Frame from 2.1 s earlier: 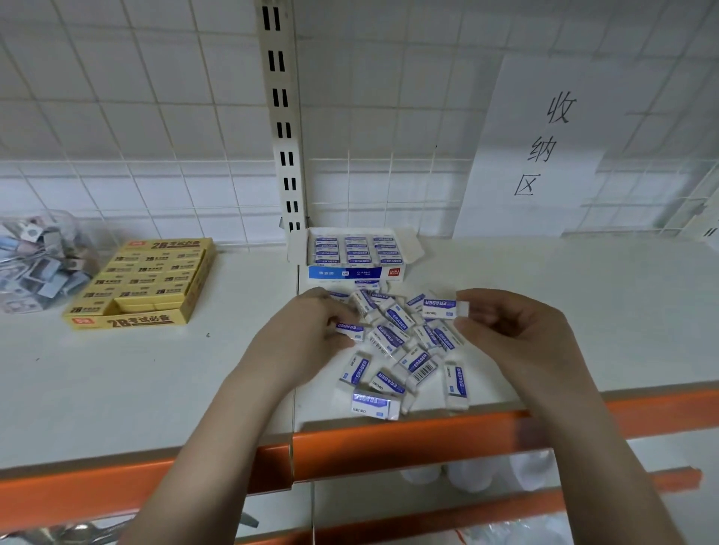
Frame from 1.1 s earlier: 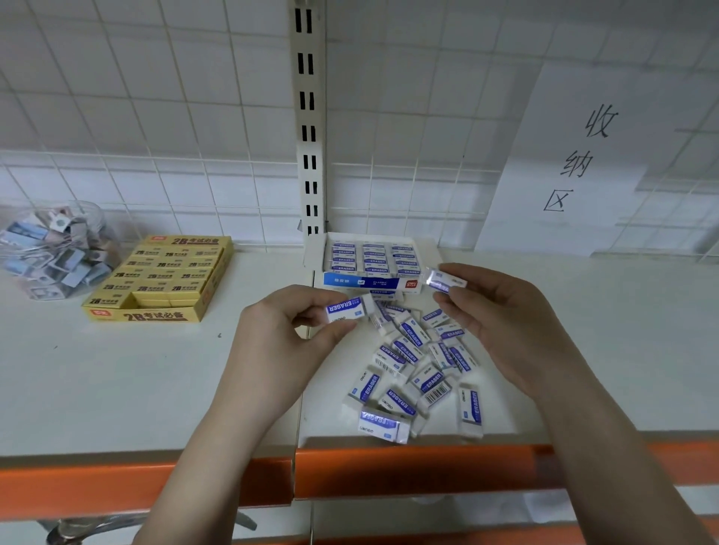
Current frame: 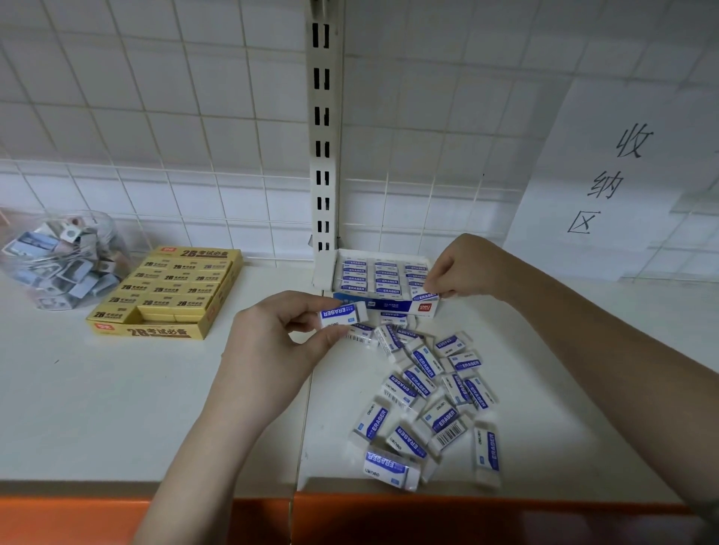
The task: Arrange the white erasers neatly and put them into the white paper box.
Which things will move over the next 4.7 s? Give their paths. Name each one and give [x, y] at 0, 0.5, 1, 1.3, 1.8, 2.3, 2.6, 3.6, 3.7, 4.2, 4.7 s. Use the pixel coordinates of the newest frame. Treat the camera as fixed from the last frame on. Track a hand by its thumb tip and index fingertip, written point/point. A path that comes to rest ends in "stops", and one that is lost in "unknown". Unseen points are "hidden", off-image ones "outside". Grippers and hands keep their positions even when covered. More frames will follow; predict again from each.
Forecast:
white eraser with blue sleeve: [343, 315] [345, 315] [345, 326] [345, 331] [381, 379] [377, 374] stops
left hand: [346, 324]/[345, 303] [347, 329]/[349, 303] [349, 335]/[348, 312] [349, 340]/[348, 317] [385, 392]/[402, 371] [423, 272]/[421, 255] [423, 288]/[422, 261] [388, 286]/[393, 253] [382, 293]/[382, 255] [360, 282]/[361, 265] [359, 342]/[364, 336]
right hand: [428, 289]/[426, 291] [420, 292]/[432, 286] [420, 291]/[430, 283] [418, 285]/[435, 293] [418, 291]/[433, 292] [425, 288]/[431, 292] [428, 286]/[428, 290] [426, 292]/[436, 291] [428, 294]/[436, 292] [430, 330]/[435, 332] [416, 360]/[428, 353]

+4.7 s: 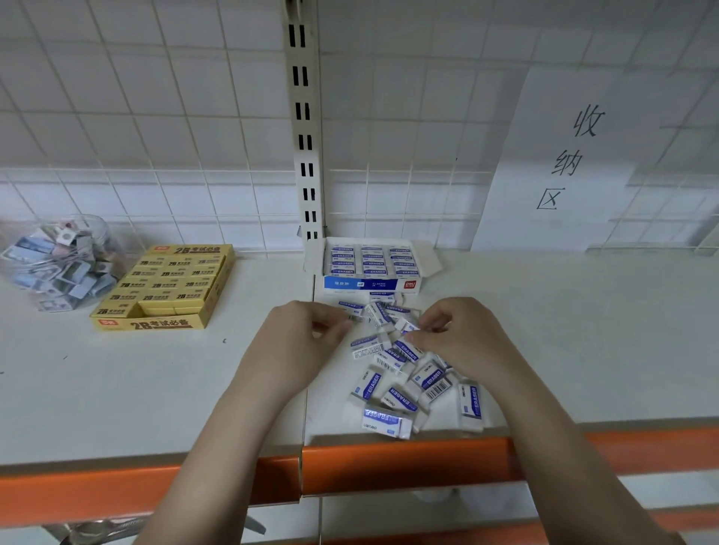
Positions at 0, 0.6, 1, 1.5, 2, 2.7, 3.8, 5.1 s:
white eraser with blue sleeve: [368, 345] [360, 328] [320, 302] [290, 303] [281, 281] [334, 223] [373, 245] [372, 245]
white eraser with blue sleeve: [408, 327] [451, 300] [393, 241] [347, 243] [339, 244] stops
white eraser with blue sleeve: [380, 314] [380, 314] [380, 314] [380, 314] [380, 314] [380, 307] [461, 320] [460, 289]
left hand: [351, 317]/[355, 313] [363, 333]/[374, 319] [324, 311]/[327, 293] [291, 313]/[294, 294] [277, 293]/[273, 275] [339, 210]/[340, 202] [386, 246]/[384, 239] [350, 319]/[354, 308]
right hand: [403, 331]/[414, 324] [448, 302]/[453, 306] [400, 245]/[394, 237] [359, 246]/[358, 240] [350, 239]/[353, 245] [374, 317]/[391, 322] [450, 330]/[457, 330] [448, 274]/[452, 286]

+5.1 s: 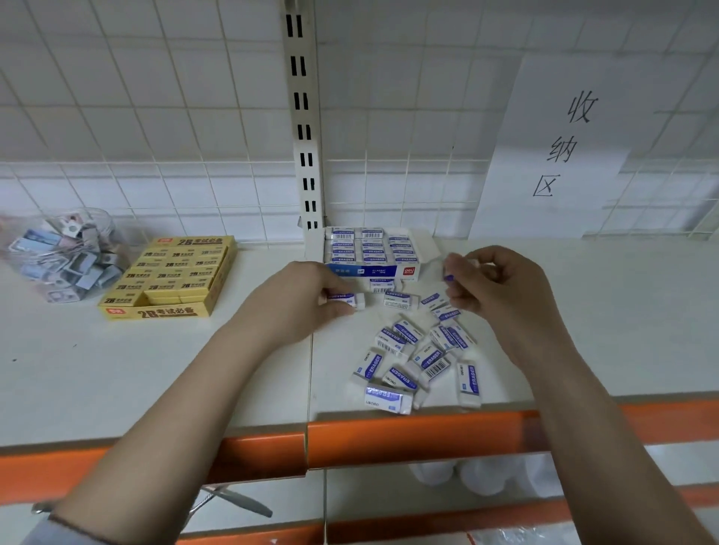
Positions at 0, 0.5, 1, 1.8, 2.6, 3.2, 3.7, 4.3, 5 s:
white eraser with blue sleeve: [458, 271] [412, 229] [398, 226] [398, 232] stops
white eraser with blue sleeve: [346, 300] [327, 330] [313, 336] [292, 332] [293, 276] [335, 217] [341, 231] [344, 237] [343, 241]
white eraser with blue sleeve: [389, 399] [389, 399] [389, 399] [389, 399] [389, 399] [389, 399] [386, 399] [386, 400] [458, 308]
left hand: [352, 303]/[356, 294] [336, 333]/[337, 315] [321, 338]/[323, 321] [304, 336]/[302, 322] [294, 280]/[297, 247] [336, 212]/[334, 202] [341, 221]/[346, 218] [344, 241]/[344, 230] [399, 279]/[400, 276]
right hand: [447, 257]/[451, 268] [413, 226]/[409, 224] [401, 226]/[402, 221] [402, 224]/[402, 221] [405, 245]/[399, 244] [384, 388]/[376, 367] [364, 397]/[356, 374] [368, 400]/[359, 385] [455, 312]/[442, 290]

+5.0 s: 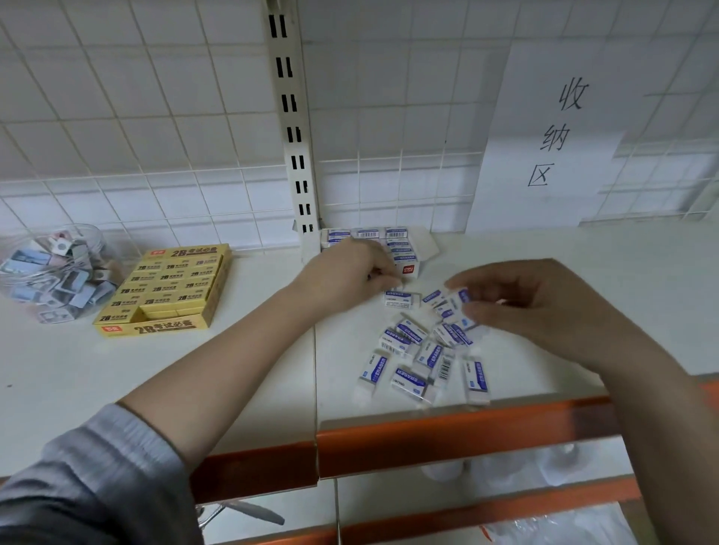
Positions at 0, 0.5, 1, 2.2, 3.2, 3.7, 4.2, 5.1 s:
white eraser with blue sleeve: [462, 306] [491, 282] [432, 234] [369, 241] hidden hidden hidden [369, 250]
white eraser with blue sleeve: [401, 299] [401, 299] [338, 298] [267, 306] [386, 221] [397, 234] [395, 242] [399, 244]
white eraser with blue sleeve: [475, 380] [475, 380] [475, 380] [475, 380] [475, 380] [475, 380] [479, 373] [479, 275]
left hand: [398, 278]/[399, 274] [390, 296]/[398, 288] [340, 297]/[340, 279] [273, 313]/[269, 290] [393, 215]/[392, 204] [404, 230]/[406, 225] [399, 233]/[404, 230] [380, 316]/[388, 317]
right hand: [458, 310]/[444, 288] [488, 277]/[480, 259] [433, 233]/[418, 214] [370, 236]/[374, 229] [439, 358]/[437, 349] [456, 391]/[452, 357] [450, 391]/[454, 351] [488, 262]/[487, 256]

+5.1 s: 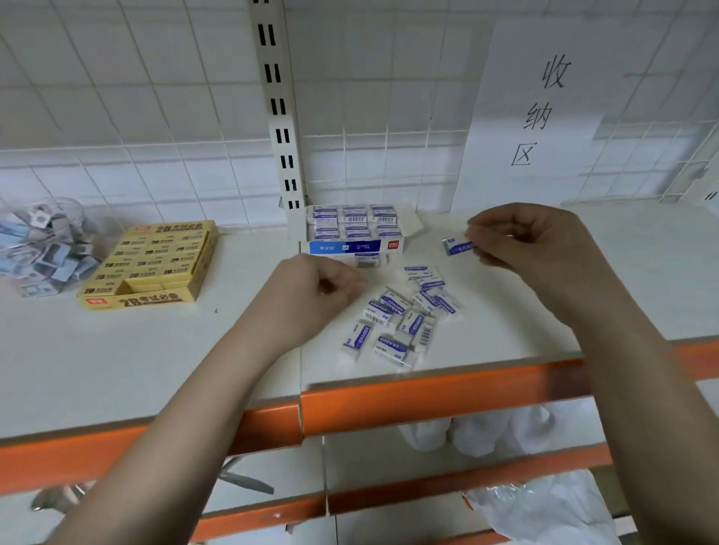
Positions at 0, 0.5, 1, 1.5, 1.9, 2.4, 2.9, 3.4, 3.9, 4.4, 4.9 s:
white eraser with blue sleeve: [460, 244] [422, 235] [336, 217] [325, 220] [325, 228] stops
white eraser with blue sleeve: [357, 338] [356, 337] [290, 319] [245, 318] [275, 257] [357, 218] [361, 218] [358, 223] stops
white eraser with blue sleeve: [425, 335] [425, 335] [425, 335] [425, 335] [425, 335] [426, 335] [427, 336] [437, 295] [444, 245] [448, 203] [427, 214]
left hand: [365, 286]/[373, 286] [361, 341]/[359, 324] [292, 327]/[287, 293] [240, 324]/[246, 300] [270, 261]/[277, 243] [351, 220]/[358, 208] [359, 216]/[359, 204] [352, 221]/[352, 215] [349, 218]/[350, 214] [384, 319]/[393, 302] [376, 319]/[381, 302]
right hand: [469, 231]/[468, 226] [437, 226]/[431, 214] [342, 225]/[344, 208] [333, 226]/[333, 214] [358, 231]/[352, 227] [404, 341]/[395, 330] [429, 344]/[408, 332] [440, 300]/[421, 284] [442, 259]/[431, 232] [443, 211]/[443, 183] [425, 213]/[422, 184]

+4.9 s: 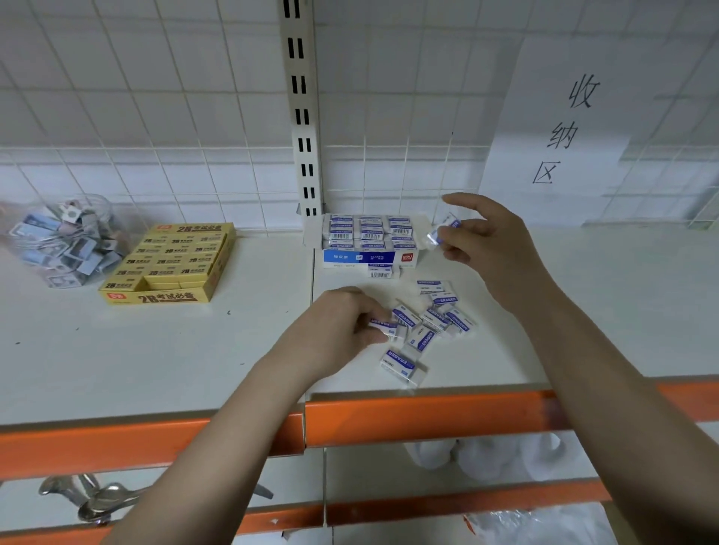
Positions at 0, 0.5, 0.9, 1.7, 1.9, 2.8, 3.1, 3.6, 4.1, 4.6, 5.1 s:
white eraser with blue sleeve: [443, 229] [411, 217] [402, 230] [401, 237] [401, 237] [401, 237] [401, 237] [401, 237] [401, 237] [401, 237] hidden
white eraser with blue sleeve: [386, 328] [331, 316] [309, 323] [295, 310] [296, 283] [338, 238] stops
white eraser with blue sleeve: [406, 316] [406, 316] [406, 316] [406, 316] [406, 316] [432, 293] [436, 288] [439, 281] [470, 264] [469, 244] [407, 217]
white eraser with blue sleeve: [383, 272] [383, 272] [383, 272] [383, 272] [383, 272] [383, 272] [383, 272] [383, 272] [390, 272] [371, 287] [329, 273]
left hand: [385, 331]/[391, 315] [330, 319]/[334, 301] [306, 327]/[310, 308] [297, 321]/[298, 304] [301, 290]/[301, 274] [349, 225]/[358, 231] [352, 241]/[349, 229] [340, 241]/[345, 229] [392, 270]/[388, 270] [372, 290]/[379, 284] [334, 280]/[342, 256]
right hand: [440, 229]/[439, 200] [411, 224]/[410, 211] [400, 231]/[403, 223] [401, 230]/[401, 225] [391, 272]/[390, 270] [436, 296]/[432, 284] [440, 296]/[437, 282] [447, 290]/[444, 269] [468, 277]/[467, 234] [462, 254]/[464, 217] [405, 224]/[401, 215]

